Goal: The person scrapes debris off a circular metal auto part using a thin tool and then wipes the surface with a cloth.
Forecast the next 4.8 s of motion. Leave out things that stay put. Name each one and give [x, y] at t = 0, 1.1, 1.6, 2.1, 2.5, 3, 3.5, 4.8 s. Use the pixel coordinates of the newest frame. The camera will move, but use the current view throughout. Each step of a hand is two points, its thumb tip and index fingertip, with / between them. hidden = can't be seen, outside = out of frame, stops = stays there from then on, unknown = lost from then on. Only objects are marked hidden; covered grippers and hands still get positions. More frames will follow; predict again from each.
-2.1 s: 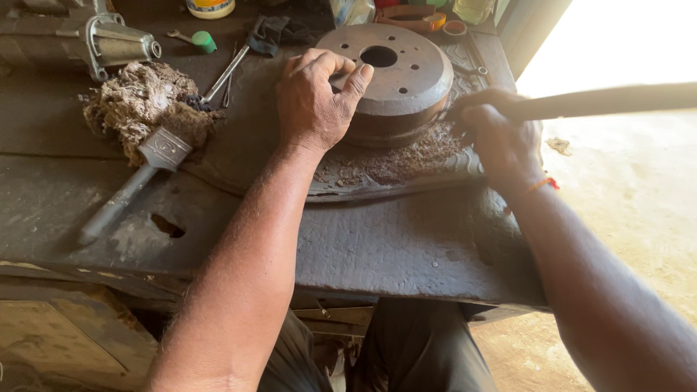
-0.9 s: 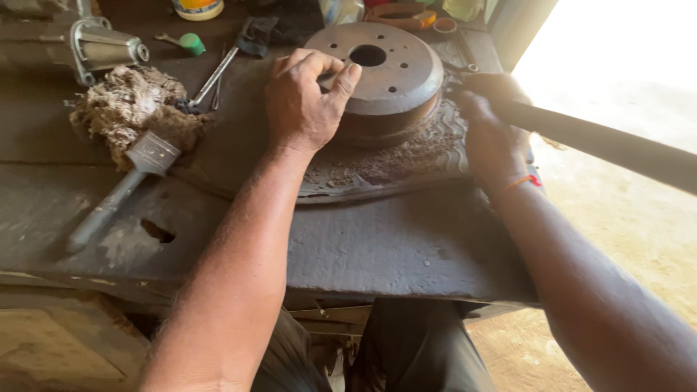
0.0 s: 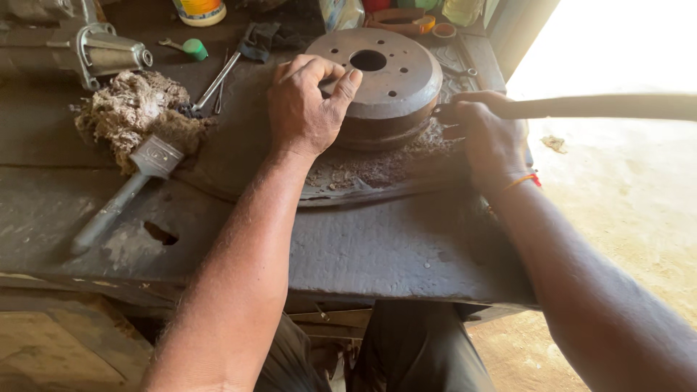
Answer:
long flat metal scraper blade: [572, 107] [563, 114] [561, 103] [569, 124] [566, 133] [566, 104] [557, 105] [558, 111]
right hand: [473, 103]/[461, 95] [470, 101]/[458, 93] [467, 100]/[455, 92] [457, 96]/[452, 86] [456, 93]/[452, 83] [453, 98]/[447, 90] [456, 102]/[450, 94] [446, 101]/[439, 96]

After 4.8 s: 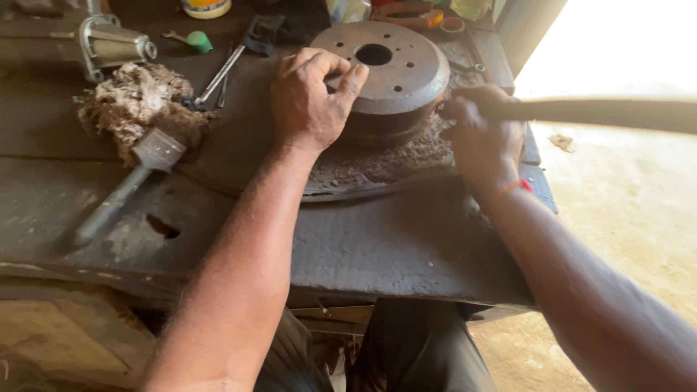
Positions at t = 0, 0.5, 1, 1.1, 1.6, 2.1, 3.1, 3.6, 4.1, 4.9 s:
long flat metal scraper blade: [572, 111] [559, 95] [554, 71] [556, 75] [572, 80] [559, 75] [556, 78] [563, 87] [512, 68] [516, 71]
right hand: [456, 99]/[449, 94] [450, 110]/[443, 107] [467, 101]/[456, 100] [467, 99]/[457, 99] [477, 94]/[470, 94] [467, 105]/[454, 104] [442, 108]/[433, 109] [469, 91]/[461, 93] [459, 83]/[453, 93] [463, 81]/[455, 92]

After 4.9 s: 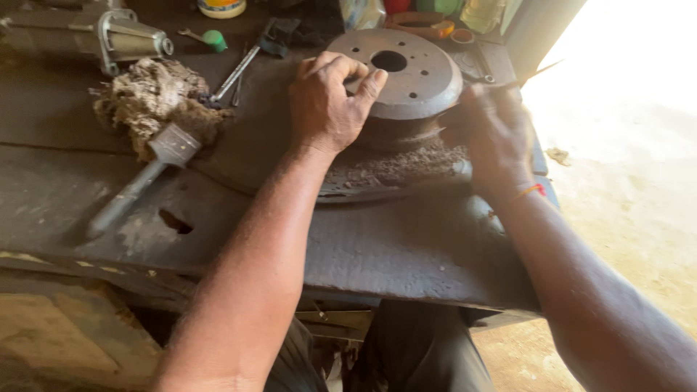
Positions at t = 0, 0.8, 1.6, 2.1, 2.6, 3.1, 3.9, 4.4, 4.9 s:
long flat metal scraper blade: [525, 79] [517, 77] [502, 73] [501, 76] [540, 66] [528, 75] [521, 84] [530, 86] [560, 92]
right hand: [473, 87]/[464, 98] [462, 90]/[453, 96] [455, 98]/[446, 101] [443, 98]/[437, 104] [477, 83]/[464, 90] [469, 90]/[461, 96] [474, 95]/[464, 98] [498, 79]/[479, 88] [498, 91]/[465, 97]

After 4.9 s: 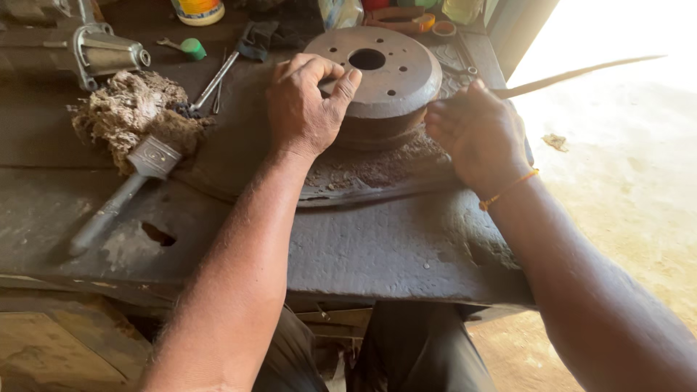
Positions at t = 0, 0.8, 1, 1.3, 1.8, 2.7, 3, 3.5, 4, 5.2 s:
long flat metal scraper blade: [544, 83] [539, 98] [548, 94] [543, 98] [530, 96] [562, 85] [537, 93] [552, 86] [500, 87] [486, 68]
right hand: [482, 86]/[450, 93] [475, 92]/[443, 100] [474, 92]/[444, 98] [467, 96]/[437, 108] [457, 93]/[421, 101] [485, 84]/[484, 92] [467, 92]/[461, 92] [467, 92]/[452, 90] [452, 98]/[459, 94] [418, 103]/[436, 101]

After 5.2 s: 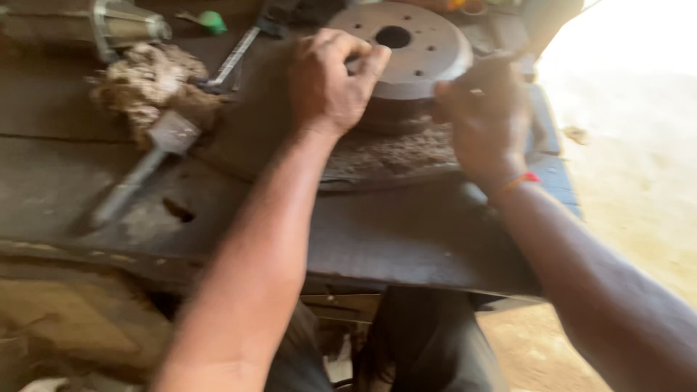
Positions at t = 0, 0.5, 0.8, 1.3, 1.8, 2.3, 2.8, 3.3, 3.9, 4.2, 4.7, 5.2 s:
long flat metal scraper blade: [521, 52] [520, 59] [526, 60] [516, 61] [546, 53] [538, 59] [523, 63] [525, 68] [532, 57] [572, 47] [554, 55] [526, 53]
right hand: [444, 88]/[463, 87] [440, 90]/[463, 81] [437, 85]/[455, 84] [446, 87]/[464, 85] [467, 73]/[484, 75] [459, 78]/[479, 76] [459, 85]/[478, 80] [464, 85]/[483, 80] [472, 77]/[486, 75] [489, 81]/[497, 72] [471, 94]/[477, 88] [430, 104]/[442, 94]

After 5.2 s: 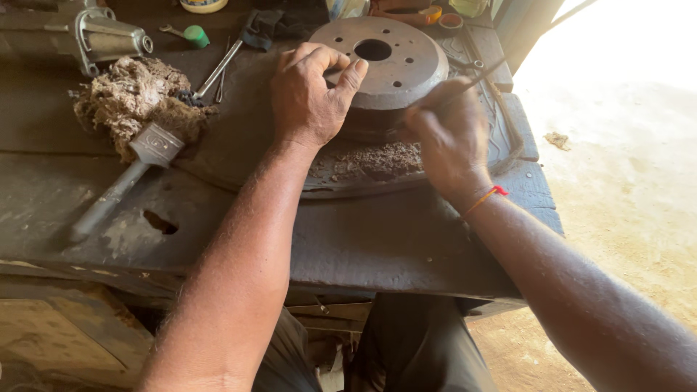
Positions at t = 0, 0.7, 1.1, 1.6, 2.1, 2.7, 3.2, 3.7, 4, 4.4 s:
long flat metal scraper blade: [504, 60] [513, 64] [541, 68] [508, 113] [552, 138] [586, 93] [592, 64] [520, 63] [543, 35] [514, 52]
left hand: [366, 63]/[344, 71] [363, 63]/[341, 70] [362, 64]/[342, 73] [364, 66]/[345, 73] [366, 66]/[346, 71] [429, 117]/[406, 81] [377, 75]/[347, 72] [374, 80]/[351, 76] [380, 77]/[354, 78] [380, 76]/[354, 77]
right hand: [415, 111]/[427, 100] [446, 96]/[458, 91] [450, 92]/[456, 73] [442, 107]/[423, 107] [407, 131]/[397, 125] [515, 67]/[517, 61] [512, 69]/[495, 67] [526, 35]/[511, 38] [524, 19]/[511, 29] [508, 33]/[498, 42]

